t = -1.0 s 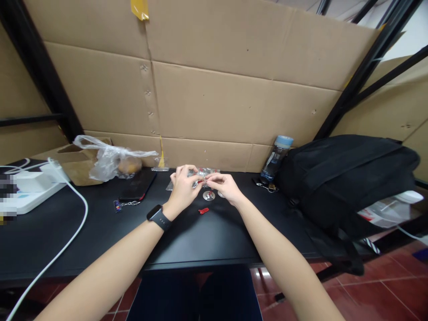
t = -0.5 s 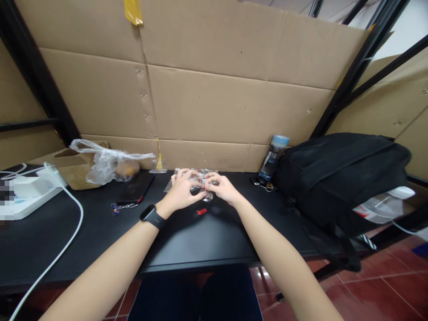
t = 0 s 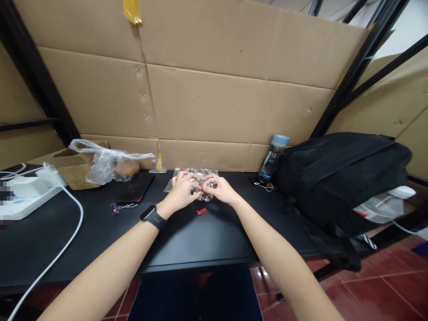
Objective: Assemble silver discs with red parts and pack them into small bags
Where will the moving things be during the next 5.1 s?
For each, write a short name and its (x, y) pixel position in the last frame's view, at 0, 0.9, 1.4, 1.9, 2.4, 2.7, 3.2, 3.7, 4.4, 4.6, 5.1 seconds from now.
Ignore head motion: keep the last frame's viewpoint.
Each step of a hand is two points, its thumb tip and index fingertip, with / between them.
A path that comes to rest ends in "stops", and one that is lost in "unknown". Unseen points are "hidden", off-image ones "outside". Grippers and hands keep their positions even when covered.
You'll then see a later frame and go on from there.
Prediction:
silver disc with red part: (197, 189) (199, 182) (199, 181) (201, 184) (201, 182) (204, 179) (209, 179) (219, 184) (217, 193) (214, 191) (212, 189)
silver disc with red part: (207, 196) (205, 182) (203, 181) (204, 185) (203, 183) (207, 182) (211, 182) (220, 185) (219, 195) (216, 193) (213, 191)
small clear plastic bag: (168, 187) hidden hidden hidden hidden (180, 181) (194, 179) (202, 185) (205, 190) stops
left hand: (202, 193)/(202, 193) (195, 180)/(195, 181) (197, 178)/(196, 180) (199, 181)/(198, 182) (197, 179)/(196, 178) (181, 176)/(178, 173) (186, 181)/(187, 182) (202, 199)/(206, 200) (204, 204)/(209, 204) stops
right hand: (202, 188)/(203, 190) (208, 183)/(208, 185) (205, 179)/(206, 181) (203, 181)/(205, 182) (205, 180)/(202, 175) (205, 183)/(206, 173) (208, 181)/(209, 172) (214, 192)/(212, 183) (216, 206)/(214, 194) (212, 204)/(211, 187) (213, 198)/(208, 190)

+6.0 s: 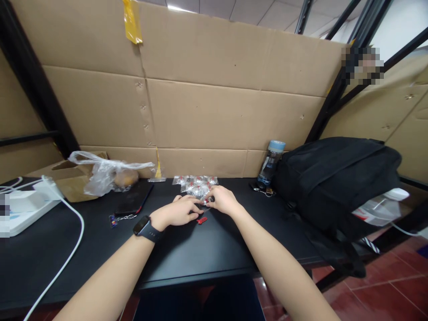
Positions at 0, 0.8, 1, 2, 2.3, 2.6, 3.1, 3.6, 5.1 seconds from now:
left hand: (196, 216)/(205, 216) (196, 216)/(202, 219) (199, 212)/(200, 217) (188, 201)/(196, 200) (195, 206)/(195, 205) (196, 198)/(196, 200) (194, 196)/(193, 195) (195, 188)/(198, 187) (193, 208)/(199, 204)
right hand: (207, 205)/(205, 201) (205, 202)/(201, 193) (204, 203)/(200, 193) (209, 198)/(206, 195) (206, 206)/(205, 203) (208, 199)/(208, 200) (210, 195)/(213, 191) (211, 187)/(209, 187) (214, 205)/(207, 199)

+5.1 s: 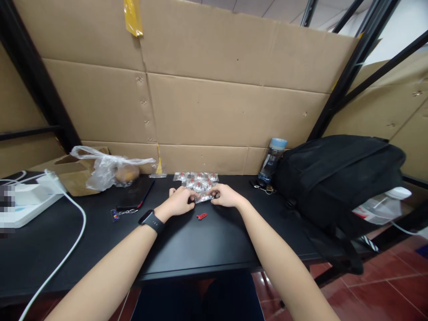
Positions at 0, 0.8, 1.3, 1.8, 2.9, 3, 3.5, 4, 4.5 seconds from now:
silver disc with red part: (203, 195) (189, 191) (181, 190) (181, 190) (181, 190) (181, 190) (181, 190) (181, 190) hidden
small clear plastic bag: (203, 196) (188, 193) (179, 191) stops
small clear plastic bag: (158, 176) (158, 176) (158, 176) (158, 177) (162, 176) (162, 176) (191, 173) hidden hidden
small red plastic part: (201, 215) (201, 215) (201, 215) (201, 215) (201, 215) (201, 215) (201, 215) (203, 215) (205, 202)
left hand: (193, 204)/(199, 200) (181, 190)/(181, 192) (174, 189)/(172, 192) (170, 179)/(168, 182) (173, 179)/(170, 183) (174, 179)/(170, 182) (195, 189)/(197, 179) (208, 215)/(203, 216) (206, 203)/(204, 205)
right hand: (214, 202)/(207, 195) (207, 193)/(205, 190) (210, 194)/(208, 190) (212, 193)/(209, 190) (213, 187)/(212, 188) (213, 187)/(213, 187) (222, 203)/(216, 191) (221, 202)/(217, 194) (221, 199)/(217, 187)

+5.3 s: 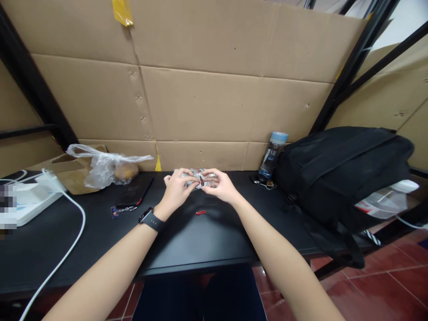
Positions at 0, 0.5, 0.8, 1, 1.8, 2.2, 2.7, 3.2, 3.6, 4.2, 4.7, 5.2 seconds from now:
silver disc: (208, 180) (205, 181) (204, 181) (204, 181) (198, 181) (193, 186) (193, 189) (199, 197) (204, 198) stops
small red plastic part: (200, 182) (198, 182) (198, 181) (199, 182) (199, 186) (199, 188) (202, 190) (205, 199) (205, 197) (205, 196) hidden hidden
small red plastic part: (201, 212) (201, 212) (201, 212) (201, 212) (201, 212) (201, 212) (201, 212) (201, 212) (201, 212) (201, 215) (204, 213) (201, 191)
left hand: (197, 182)/(198, 183) (195, 183)/(197, 182) (195, 182)/(197, 182) (196, 182)/(197, 182) (197, 184)/(200, 183) (202, 194)/(203, 178) (202, 197)/(201, 186) (204, 204)/(204, 194) (203, 208)/(199, 201) (202, 214)/(202, 215) (204, 212)/(203, 213) (203, 193)/(202, 195)
right hand: (203, 189)/(204, 176) (199, 188)/(201, 177) (198, 189)/(201, 180) (201, 187)/(201, 181) (202, 185)/(202, 187) (204, 187)/(204, 188) (206, 189)/(206, 189) (208, 194)/(208, 195) (209, 195)/(210, 195) (223, 200)/(219, 191) (223, 201)/(219, 191) (221, 196)/(216, 187)

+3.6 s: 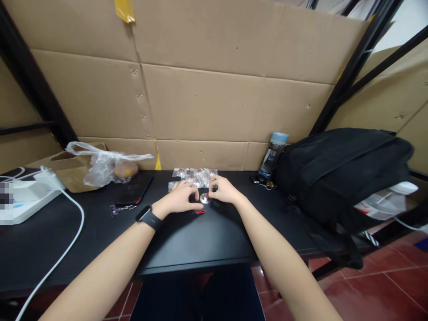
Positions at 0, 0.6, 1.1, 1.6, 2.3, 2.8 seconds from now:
silver disc: hidden (222, 193) (222, 193) (220, 187) (207, 181) (205, 181)
small red plastic part: (200, 212) (202, 214) (204, 213) (202, 190) (201, 183) (198, 181)
left hand: (203, 207)/(199, 201) (202, 213)/(202, 214) (204, 211)/(203, 212) (204, 192)/(203, 194) (200, 182)/(201, 182) (198, 183)/(199, 184)
right hand: (210, 195)/(211, 195) (223, 200)/(219, 190) (223, 200)/(219, 190) (221, 195)/(216, 187) (204, 191)/(203, 176) (201, 191)/(204, 182)

